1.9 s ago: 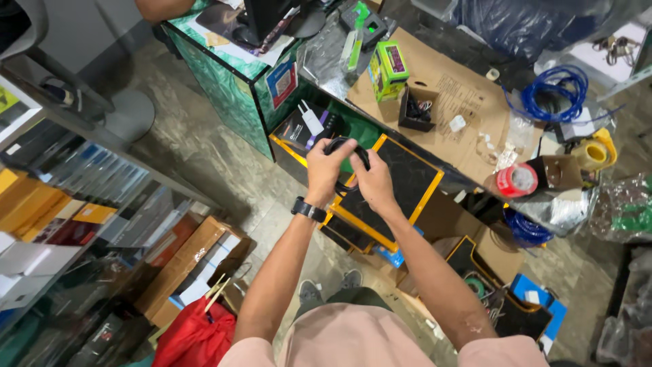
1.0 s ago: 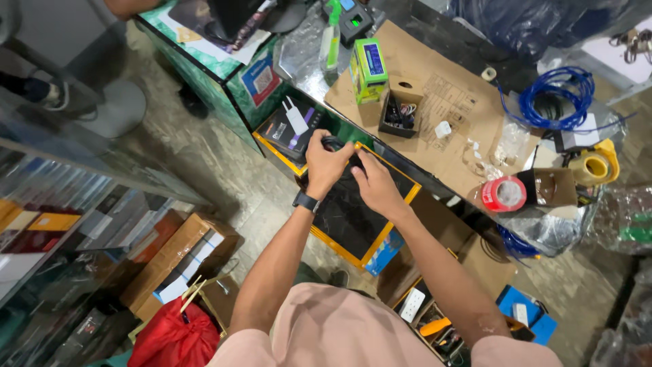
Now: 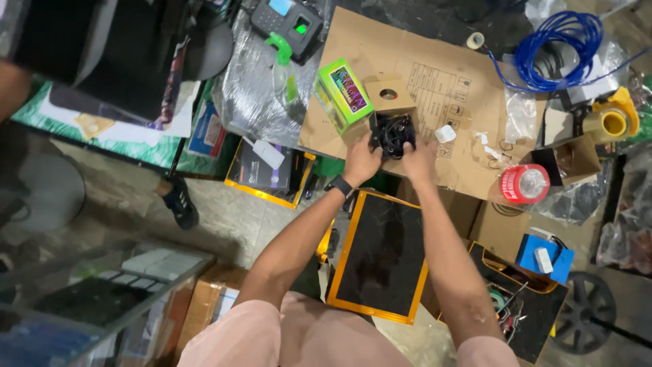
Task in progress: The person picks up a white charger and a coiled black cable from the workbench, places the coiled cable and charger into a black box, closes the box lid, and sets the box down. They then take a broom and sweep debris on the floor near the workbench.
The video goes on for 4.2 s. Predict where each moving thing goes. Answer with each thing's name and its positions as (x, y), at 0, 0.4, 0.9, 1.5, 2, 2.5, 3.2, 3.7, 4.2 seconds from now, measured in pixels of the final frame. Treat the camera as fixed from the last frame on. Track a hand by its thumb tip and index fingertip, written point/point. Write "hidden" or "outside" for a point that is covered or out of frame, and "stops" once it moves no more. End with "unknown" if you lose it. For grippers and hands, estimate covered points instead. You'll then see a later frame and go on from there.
coiled black cable: (394, 137) (396, 134) (396, 135) (402, 149) (404, 183) hidden hidden hidden hidden
black box with round hole in lid: (393, 122) (394, 125) (394, 129) (403, 149) (404, 178) (368, 227) (378, 239) stops
left hand: (381, 147)/(371, 127) (384, 143)/(384, 141) (388, 150)/(379, 136) (388, 146)/(383, 130) (390, 193)/(381, 170) (351, 247)/(352, 232) (353, 268)/(356, 245) (357, 274)/(365, 258) (357, 265)/(361, 255)
right hand: (406, 140)/(415, 128) (407, 140)/(408, 139) (414, 118)/(426, 106) (429, 149)/(433, 133) (432, 187)/(441, 171) (406, 249)/(392, 223) (388, 286)/(386, 254) (383, 283)/(373, 261) (384, 276)/(375, 254)

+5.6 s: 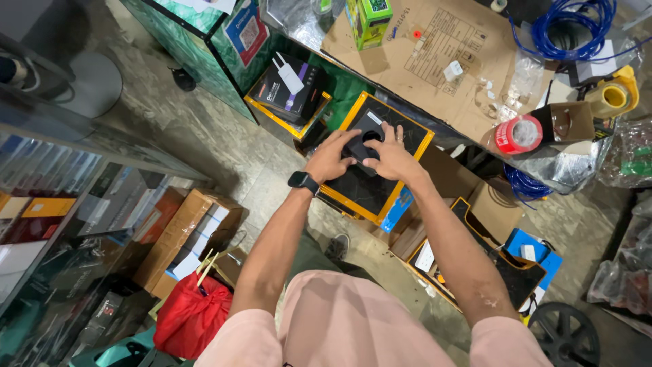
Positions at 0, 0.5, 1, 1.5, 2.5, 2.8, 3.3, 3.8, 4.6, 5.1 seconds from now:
black box with round hole in lid: (368, 140) (370, 140) (370, 142) (373, 143) (375, 144) (377, 145) (373, 147) (375, 150) (466, 254) outside
left hand: (355, 163)/(361, 130) (357, 160)/(351, 130) (352, 158)/(352, 133) (357, 159)/(358, 150) (376, 158)/(379, 132) (370, 158)/(379, 132) (356, 146)/(374, 142) (371, 151)/(390, 135) (464, 238)/(486, 236) outside
right hand: (366, 166)/(365, 144) (368, 165)/(369, 147) (372, 167)/(372, 149) (373, 167)/(371, 152) (373, 166)/(375, 135) (369, 168)/(374, 139) (367, 167)/(380, 134) (359, 172)/(379, 153) (442, 255)/(490, 274) outside

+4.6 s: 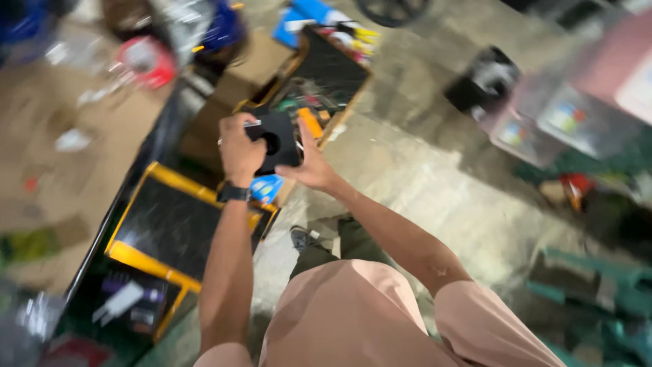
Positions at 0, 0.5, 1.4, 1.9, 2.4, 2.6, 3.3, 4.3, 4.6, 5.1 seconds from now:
black box with round hole in lid: (273, 141) (393, 96) (381, 106) (397, 112) (404, 114) (410, 113) (439, 114) (435, 90) (405, 94) (326, 113)
left hand: (259, 140)/(252, 122) (384, 86)/(388, 64) (357, 76)/(378, 79) (376, 80)/(397, 85) (384, 85)/(400, 87) (393, 89)/(402, 90) (427, 94)/(431, 90) (428, 97)/(415, 72) (409, 123)/(386, 85) (299, 118)/(314, 105)
right hand: (275, 168)/(291, 116) (404, 102)/(414, 81) (394, 113)/(407, 90) (411, 122)/(426, 99) (417, 125)/(429, 103) (426, 123)/(438, 102) (454, 124)/(461, 108) (466, 95)/(463, 95) (421, 81)/(438, 89) (335, 105)/(334, 84)

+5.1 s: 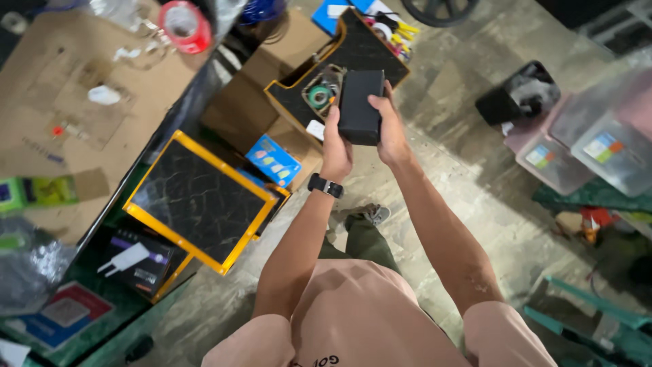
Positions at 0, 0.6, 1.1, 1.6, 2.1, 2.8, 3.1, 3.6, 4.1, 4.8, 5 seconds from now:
black box with round hole in lid: (362, 106) (350, 106) (327, 106) (333, 104) (373, 105) (353, 58) (313, 36) (266, 24) (263, 40) (266, 103) (265, 140)
open black cardboard box with small wires: hidden hidden hidden hidden outside outside outside outside outside (174, 108) (193, 171)
left hand: (333, 107)/(350, 95) (302, 115)/(324, 108) (278, 114)/(289, 93) (269, 110)/(292, 98) (318, 101)/(335, 93) (304, 70)/(310, 53) (244, 29)/(242, 23) outside outside (197, 138)/(193, 130) (220, 199)/(216, 193)
right hand: (374, 99)/(375, 77) (375, 99)/(357, 92) (361, 102)/(325, 86) (371, 104)/(338, 83) (411, 106)/(378, 85) (386, 48)/(346, 40) (346, 16)/(307, 7) (291, 5)/outside (287, 20)/(259, 20) (291, 82)/(258, 81) (287, 117)/(258, 123)

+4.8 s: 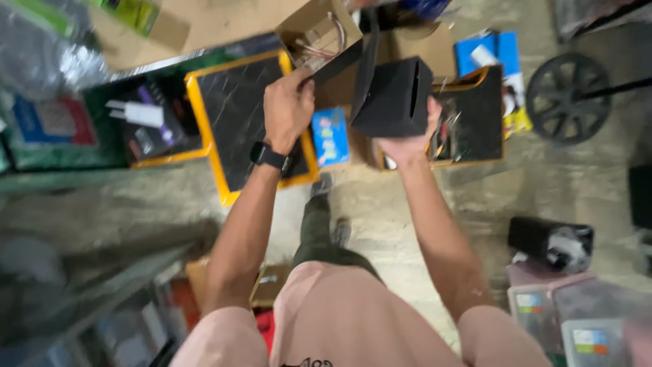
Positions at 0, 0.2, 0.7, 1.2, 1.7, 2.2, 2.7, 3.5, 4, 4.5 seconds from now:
black box with round hole in lid: (393, 98) (364, 129) (322, 147) (300, 130) (293, 125) (284, 125) (284, 127) (285, 139) (288, 137) (293, 141)
open black cardboard box with small wires: (319, 38) (285, 105) (256, 149) (212, 158) (243, 156) (241, 156) (243, 152) (231, 164) (232, 162) (223, 168)
left hand: (310, 78)/(312, 68) (282, 146)/(282, 137) (251, 181)/(249, 167) (238, 172)/(236, 151) (247, 162)/(234, 124) (268, 168)/(261, 141) (272, 186)/(256, 143) (263, 195)/(245, 155) (262, 192)/(241, 148) (260, 202)/(239, 165)
right hand: (433, 100)/(403, 73) (403, 126)/(371, 109) (355, 147)/(329, 128) (321, 125)/(304, 110) (301, 118)/(296, 93) (284, 108)/(283, 91) (285, 104)/(280, 111) (281, 107)/(284, 117) (287, 98)/(287, 112) (292, 94)/(292, 115)

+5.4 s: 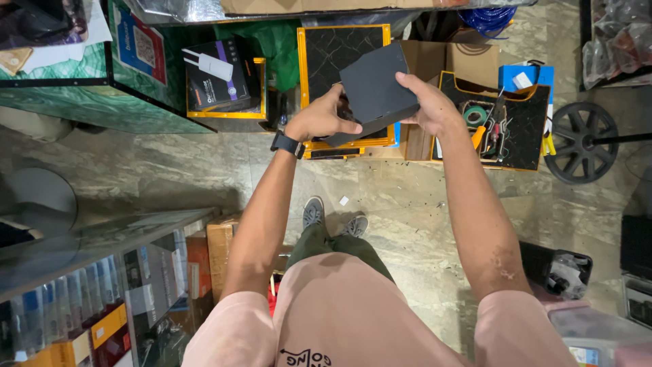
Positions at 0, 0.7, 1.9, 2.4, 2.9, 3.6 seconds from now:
coiled black cable: (346, 107) (343, 99) (345, 102) (349, 99) (346, 101) (383, 79)
black box with round hole in lid: (379, 87) (391, 72) (375, 78) (384, 72) (379, 78) (418, 78)
open black cardboard box with small wires: (349, 114) (351, 105) (354, 114) (358, 111) (356, 114) (368, 86)
left hand: (361, 129)/(355, 94) (340, 114)/(339, 82) (351, 115)/(342, 78) (353, 119)/(346, 72) (347, 111)/(343, 74) (385, 95)/(367, 44)
right hand: (402, 75)/(392, 78) (415, 63)/(406, 66) (381, 79)/(391, 54) (394, 71)/(405, 48) (381, 84)/(400, 51) (453, 70)/(424, 64)

